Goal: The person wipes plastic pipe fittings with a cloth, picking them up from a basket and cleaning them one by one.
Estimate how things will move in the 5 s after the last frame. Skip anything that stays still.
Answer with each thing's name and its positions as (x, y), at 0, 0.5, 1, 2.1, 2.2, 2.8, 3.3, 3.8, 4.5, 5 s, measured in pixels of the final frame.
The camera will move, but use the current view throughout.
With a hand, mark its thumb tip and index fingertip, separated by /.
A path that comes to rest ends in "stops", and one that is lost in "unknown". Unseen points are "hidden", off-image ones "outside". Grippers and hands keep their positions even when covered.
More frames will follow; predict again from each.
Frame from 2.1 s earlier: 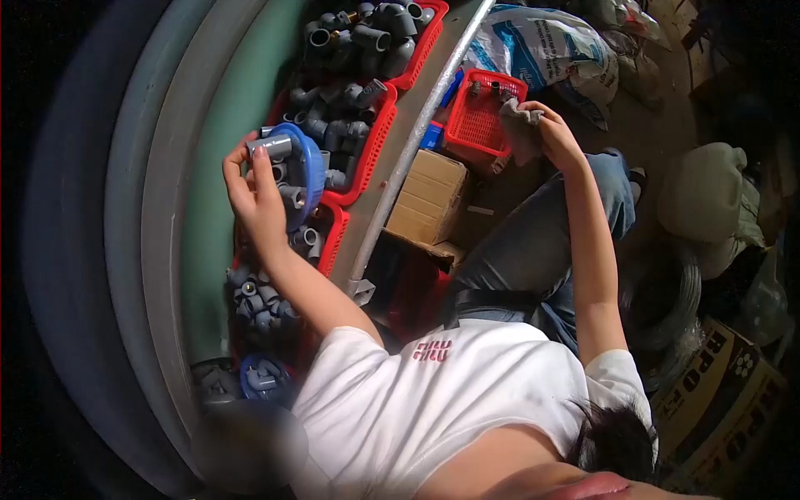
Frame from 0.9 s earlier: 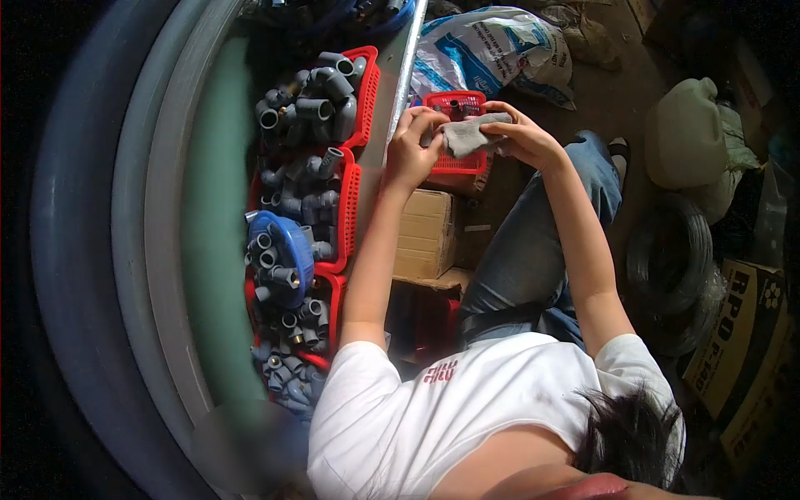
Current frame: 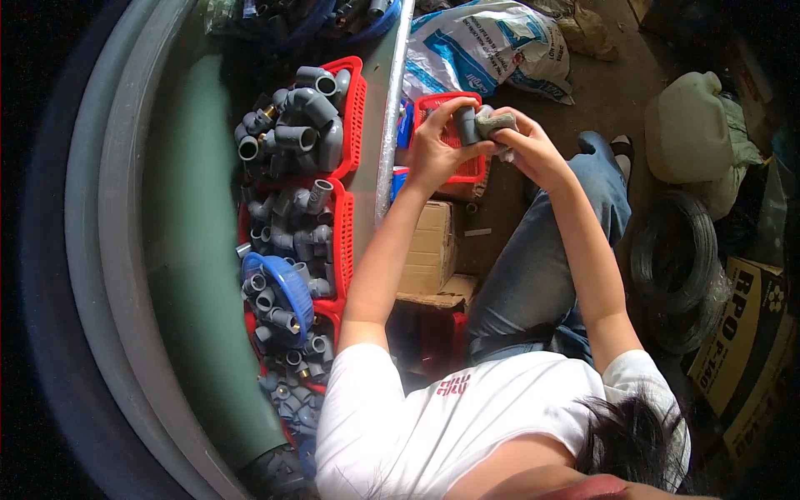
grey cleaning cloth: (496, 127) (495, 140) (488, 128) (494, 127) (496, 122) (487, 148) (488, 141) (498, 128) (494, 133) (493, 135)
grey plastic pipe fitting: (468, 126) (462, 130) (467, 134) (472, 121) (470, 120) (468, 135) (473, 143) (474, 130) (478, 142) (472, 139)
left hand: (494, 147)/(473, 102) (483, 154)/(463, 112) (488, 158)/(468, 116) (484, 145)/(470, 107) (483, 147)/(468, 109) (478, 157)/(467, 123) (473, 156)/(468, 126) (480, 153)/(464, 116) (483, 161)/(477, 125) (484, 164)/(475, 126)
right hand: (496, 131)/(484, 118) (492, 147)/(482, 124) (490, 138)/(480, 114) (495, 119)/(480, 113) (496, 119)/(489, 107) (492, 160)/(479, 140) (488, 151)/(479, 127) (496, 141)/(489, 118) (494, 145)/(486, 123) (494, 147)/(486, 126)

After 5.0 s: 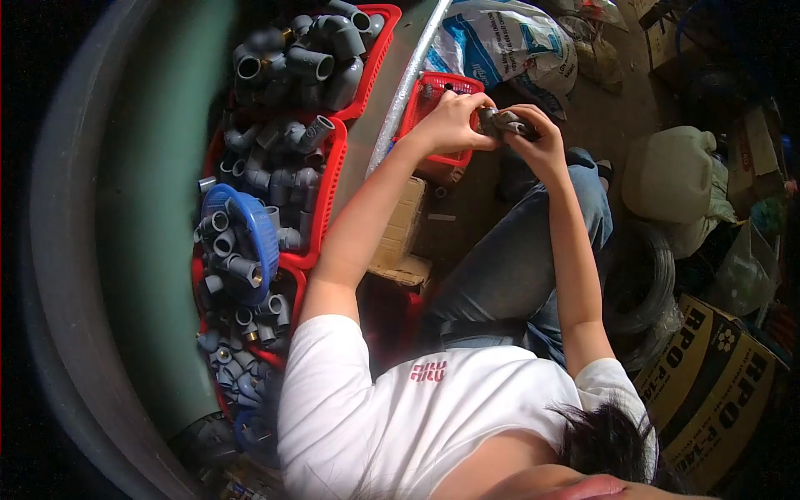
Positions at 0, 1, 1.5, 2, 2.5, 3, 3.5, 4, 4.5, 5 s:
grey cleaning cloth: (510, 122) (506, 126) (501, 120) (527, 108) (518, 116) (519, 113) (498, 129) (504, 121) (524, 115) (510, 121)
grey plastic pipe fitting: (486, 120) (485, 130) (480, 124) (499, 97) (496, 104) (499, 120) (489, 117) (489, 124) (493, 114) (490, 116)
left hand: (492, 147)/(491, 109) (480, 144)/(482, 117) (477, 142)/(476, 106) (500, 122)/(493, 82) (503, 124)/(497, 86) (504, 143)/(507, 97) (496, 139)/(502, 94) (493, 136)/(505, 97) (500, 139)/(503, 91) (491, 135)/(492, 99)
right hand: (507, 133)/(505, 112) (498, 135)/(499, 111) (492, 133)/(489, 112) (516, 102)/(511, 94) (518, 114)/(508, 103) (515, 117)/(517, 106) (498, 137)/(500, 125) (499, 128)/(509, 113) (509, 109)/(508, 105) (510, 130)/(509, 116)

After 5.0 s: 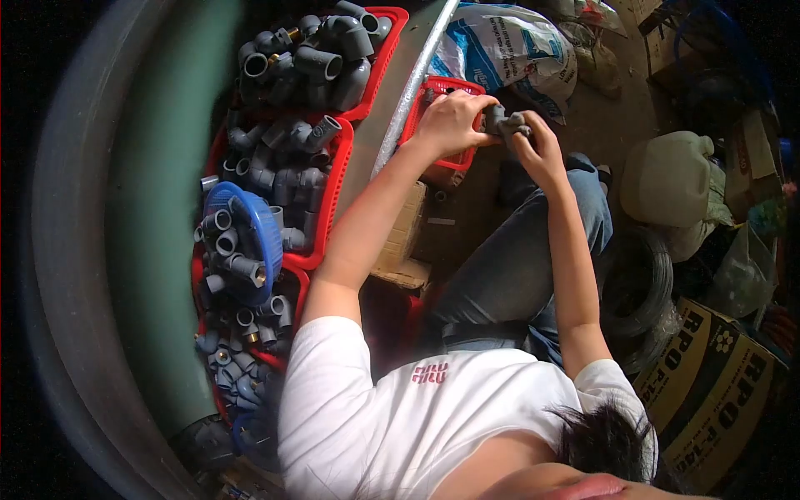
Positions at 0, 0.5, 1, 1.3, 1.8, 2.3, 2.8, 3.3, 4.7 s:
grey plastic pipe fitting: (494, 120) (489, 120) (480, 143) (433, 98) hidden hidden hidden hidden hidden
grey plastic pipe fitting: (222, 219) (222, 219) (222, 219) (222, 219) (222, 219) (216, 224) (190, 219) (508, 123) (482, 101)
left hand: (495, 139)/(496, 103) (489, 138)/(490, 104) (477, 157)/(478, 130) (460, 131)/(441, 101) (459, 129)/(438, 110) (226, 224)/(205, 211) (195, 205)/(178, 214) (511, 135)/(502, 100) (497, 122)/(489, 87)
right hand: (514, 134)/(513, 120) (507, 138)/(506, 115) (504, 140)/(503, 119) (510, 132)/(515, 116) (505, 133)/(517, 132) (539, 104)/(517, 113) (519, 114)/(508, 118) (523, 118)/(515, 114) (511, 141)/(503, 108)

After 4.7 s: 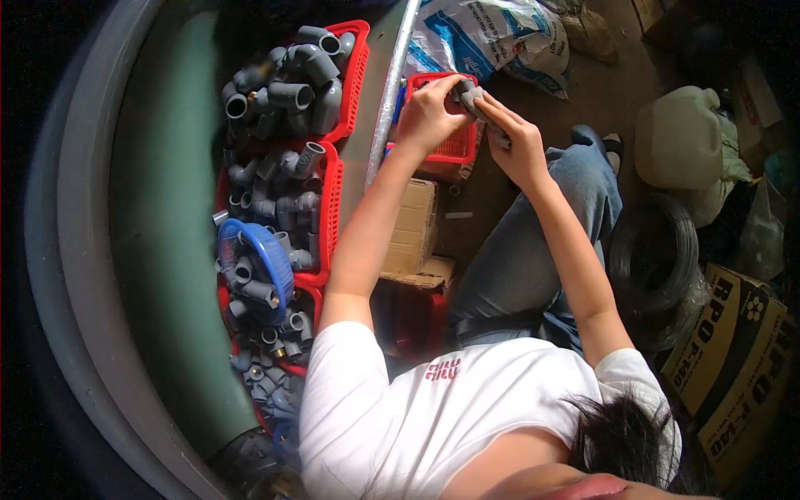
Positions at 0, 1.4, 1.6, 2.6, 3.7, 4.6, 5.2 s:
right hand: (497, 130)/(481, 99) (486, 115)/(482, 89) (488, 117)/(486, 92) (472, 125)/(466, 97) (475, 125)/(474, 97) (489, 110)/(488, 87) (487, 115)/(480, 100)

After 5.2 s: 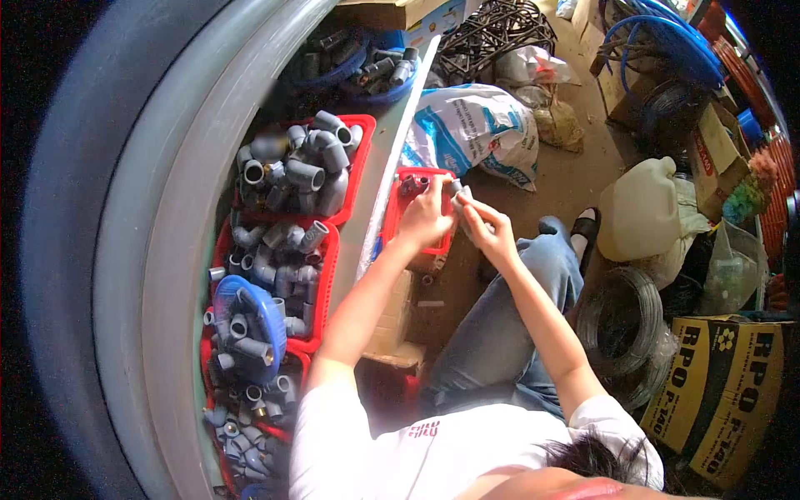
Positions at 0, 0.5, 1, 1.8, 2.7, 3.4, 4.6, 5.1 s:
grey cleaning cloth: (466, 211) (476, 211) (473, 213) (485, 216) (481, 217) (483, 219) (474, 212) (470, 210)
grey plastic pipe fitting: (450, 197) (461, 199) (458, 190) hidden (422, 227) hidden hidden hidden
grey plastic pipe fitting: (238, 326) (238, 326) (238, 326) (238, 326) (234, 326) (435, 208) hidden (454, 200)
left hand: (459, 209)/(446, 178) (477, 219)/(458, 182) (468, 207)/(453, 176) (448, 189)/(444, 168) (243, 321)/(221, 317) (423, 207)/(431, 189) (465, 212)/(451, 163) (464, 214)/(457, 182)
right hand: (466, 211)/(461, 197) (483, 193)/(472, 180) (475, 197)/(468, 183) (493, 196)/(483, 201) (483, 203)/(476, 204) (483, 205)/(476, 205) (459, 205)/(456, 191) (467, 199)/(465, 183)

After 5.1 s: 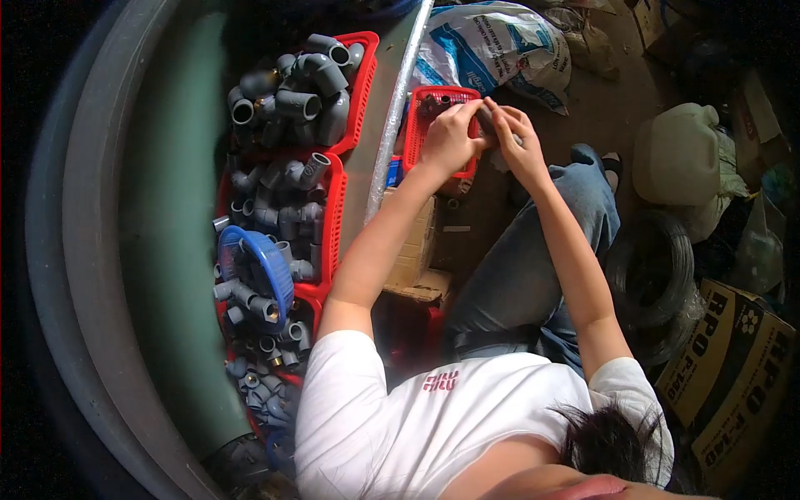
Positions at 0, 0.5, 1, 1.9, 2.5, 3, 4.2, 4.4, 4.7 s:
grey plastic pipe fitting: (478, 120) (476, 119) (487, 127) (481, 125) (489, 134) (485, 129) (484, 116) (497, 134) (488, 130)
left hand: (490, 137)/(481, 100) (486, 129)/(479, 96) (499, 140)/(494, 99) (495, 137)/(478, 102) (503, 151)/(490, 112) (496, 145)/(487, 110) (495, 136)/(479, 99) (505, 152)/(495, 115) (499, 142)/(484, 110)
right hand: (492, 119)/(489, 101) (491, 127)/(494, 112) (500, 120)/(502, 115) (497, 123)/(495, 117) (497, 123)/(495, 121) (502, 116)/(498, 112) (501, 115)/(496, 110) (507, 109)/(501, 104) (497, 117)/(494, 106)

